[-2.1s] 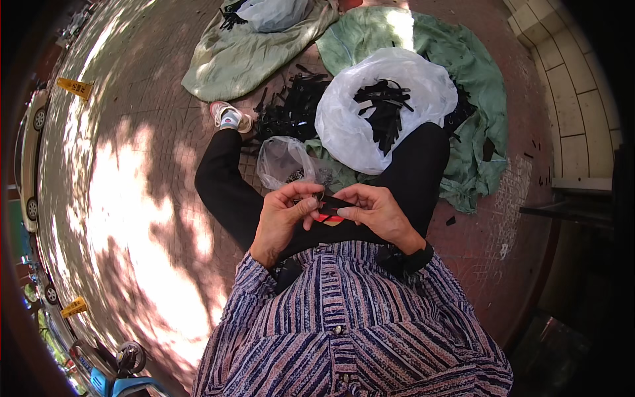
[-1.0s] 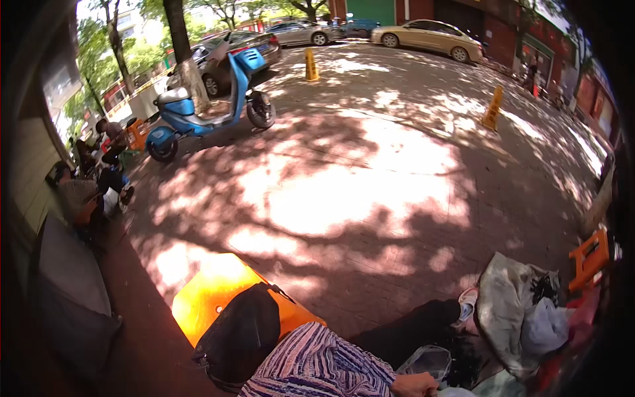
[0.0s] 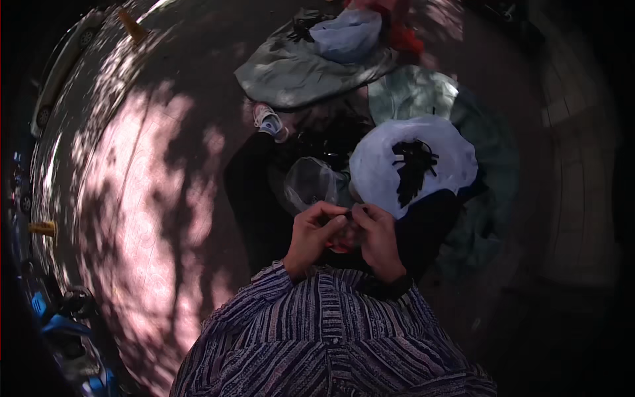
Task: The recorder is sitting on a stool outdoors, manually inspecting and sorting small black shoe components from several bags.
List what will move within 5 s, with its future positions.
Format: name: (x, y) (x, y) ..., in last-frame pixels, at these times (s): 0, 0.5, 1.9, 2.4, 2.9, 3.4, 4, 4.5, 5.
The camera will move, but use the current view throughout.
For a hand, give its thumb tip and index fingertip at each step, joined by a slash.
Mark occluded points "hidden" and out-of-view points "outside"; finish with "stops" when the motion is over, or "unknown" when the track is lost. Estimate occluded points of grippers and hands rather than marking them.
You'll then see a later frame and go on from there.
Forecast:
short black strap: (349, 214) (360, 234) (358, 236) (352, 230) (351, 245) (355, 228) (359, 234) (359, 234) (355, 230)
left hand: (342, 217)/(345, 210) (353, 233)/(355, 229) (352, 237)/(352, 234) (348, 228)/(355, 225) (350, 241)/(355, 235) (353, 236)/(353, 229) (358, 239)/(358, 229) (357, 238)/(361, 227) (363, 236)/(366, 224)
right hand: (358, 205)/(352, 213) (369, 225)/(363, 233) (368, 226)/(363, 235) (356, 244)/(363, 231) (356, 246)/(359, 229) (363, 236)/(352, 223) (370, 231)/(368, 224) (367, 233)/(365, 227) (367, 230)/(360, 246)

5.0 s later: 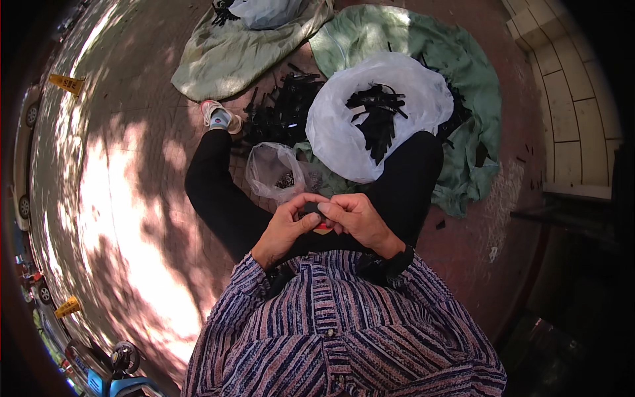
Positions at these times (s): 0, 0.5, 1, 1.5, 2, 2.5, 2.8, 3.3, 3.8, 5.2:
short black strap: hidden hidden (395, 107) (338, 182) (324, 200) (319, 206) (318, 210) (303, 215) (304, 209) (321, 201)
left hand: (322, 214)/(323, 198) (265, 171)/(264, 162) (297, 197)/(302, 189) (307, 197)/(311, 182) (295, 189)/(305, 187) (296, 199)/(304, 191) (303, 211)/(304, 198) (306, 221)/(303, 208) (313, 213)/(308, 203) (309, 204)/(312, 199)
right hand: (324, 206)/(325, 223) (371, 135)/(370, 128) (383, 118)/(382, 111) (354, 192)/(344, 174) (337, 209)/(333, 196) (331, 214)/(324, 203) (329, 217)/(323, 205) (324, 222)/(322, 217) (315, 212)/(320, 197) (324, 189)/(322, 201)

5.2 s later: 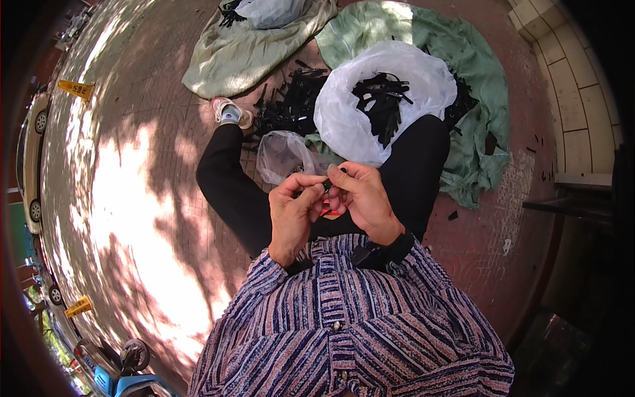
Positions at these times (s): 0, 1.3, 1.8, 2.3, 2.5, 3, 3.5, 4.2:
short black strap: (330, 182) (323, 180) (327, 200) (319, 186) (326, 191) (325, 195) (312, 188) (278, 133)
left hand: (318, 184)/(321, 180) (307, 183)/(318, 174) (326, 201)/(330, 193) (319, 194)/(318, 186) (319, 192)/(317, 185) (325, 201)/(324, 192) (299, 175)/(310, 179) (270, 144)/(273, 141)
right hand: (333, 168)/(331, 181) (325, 199)/(325, 178) (338, 205)/(328, 178) (327, 196)/(311, 182) (332, 180)/(318, 180) (331, 192)/(331, 183) (331, 183)/(334, 202) (381, 94)/(380, 97)

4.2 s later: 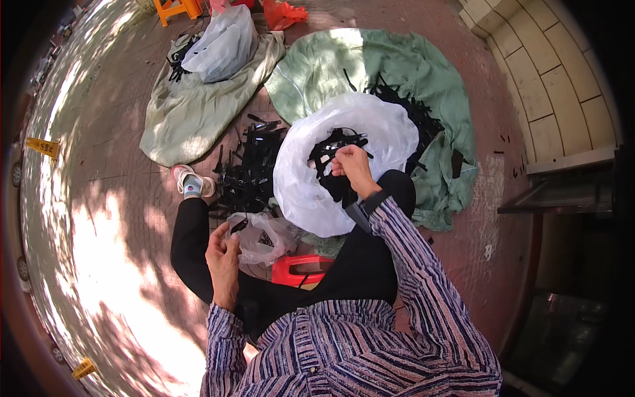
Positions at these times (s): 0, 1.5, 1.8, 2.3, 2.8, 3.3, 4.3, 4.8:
short black strap: hidden (298, 279) (296, 283) (279, 285) (280, 282) (294, 270) (294, 275) (287, 280)
left hand: (233, 239)/(235, 234) (272, 276)/(277, 263) (278, 283)/(280, 268) (289, 292)/(285, 278) (291, 281)/(284, 272) (288, 282)/(281, 277) (284, 282)/(285, 276) (267, 285)/(279, 274)
right hand: (334, 153)/(334, 156) (312, 286)/(300, 279) (309, 289)/(300, 284) (299, 292)/(301, 293) (281, 296)/(291, 281) (284, 269)/(289, 270) (284, 276)/(289, 279) (292, 300)/(287, 289)

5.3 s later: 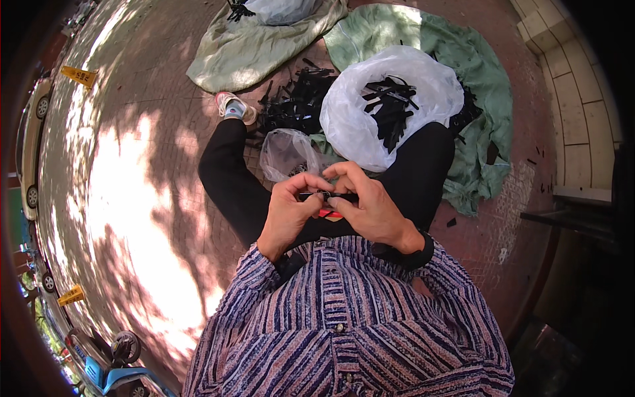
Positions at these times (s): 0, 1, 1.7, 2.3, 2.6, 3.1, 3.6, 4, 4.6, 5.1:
clear plastic bag of metal buckles: (292, 156) (292, 156) (292, 156) (292, 156) (292, 156) (284, 173) (291, 193) (297, 194) (297, 175) (300, 173)
short black strap: (328, 197) (334, 192) (325, 210) (310, 203) (271, 143) hidden hidden hidden hidden hidden
left hand: (322, 197)/(328, 186) (336, 197)/(337, 191) (327, 212)/(326, 202) (304, 198)/(308, 192) (266, 148)/(269, 145) (303, 166)/(306, 160) (325, 151)/(330, 146) (322, 153)/(326, 148) (312, 159)/(318, 156) (291, 173)/(294, 179)
right hand: (336, 203)/(332, 176) (341, 183)/(341, 178) (327, 202)/(320, 215) (314, 195)/(320, 198) (310, 148)/(317, 134) (288, 182)/(286, 169) (269, 232)/(262, 223) (270, 219)/(269, 212) (401, 121)/(407, 123) (413, 107)/(415, 110)

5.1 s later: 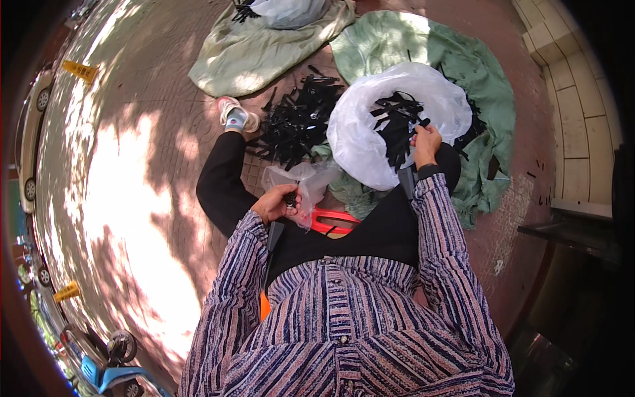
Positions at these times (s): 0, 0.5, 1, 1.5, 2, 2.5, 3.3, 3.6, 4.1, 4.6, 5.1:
short black strap: (422, 124) (365, 169) (358, 206) (339, 215) (329, 220) (325, 218) (325, 204) (333, 201) (344, 194) (341, 201) (333, 211)
handful of small metal buckles: (291, 199) (308, 216) (315, 218) (309, 210) (302, 217) (302, 221) (306, 211) (310, 212) (308, 210) (306, 212) (309, 217)
left hand: (294, 187)/(297, 193) (305, 202)/(314, 206) (325, 198)/(333, 199) (328, 210)/(330, 200) (322, 222)/(325, 207) (326, 224)/(327, 212) (332, 210)/(326, 203) (335, 209)/(330, 202) (334, 206)/(332, 200) stops
right hand: (416, 123)/(418, 126) (375, 175)/(363, 163) (354, 217)/(356, 204) (350, 221)/(339, 213) (343, 221)/(336, 212) (342, 222)/(335, 209) (338, 209)/(348, 200) (335, 199)/(343, 197) (343, 186)/(338, 198) (344, 190)/(339, 204) (332, 215)/(338, 213)

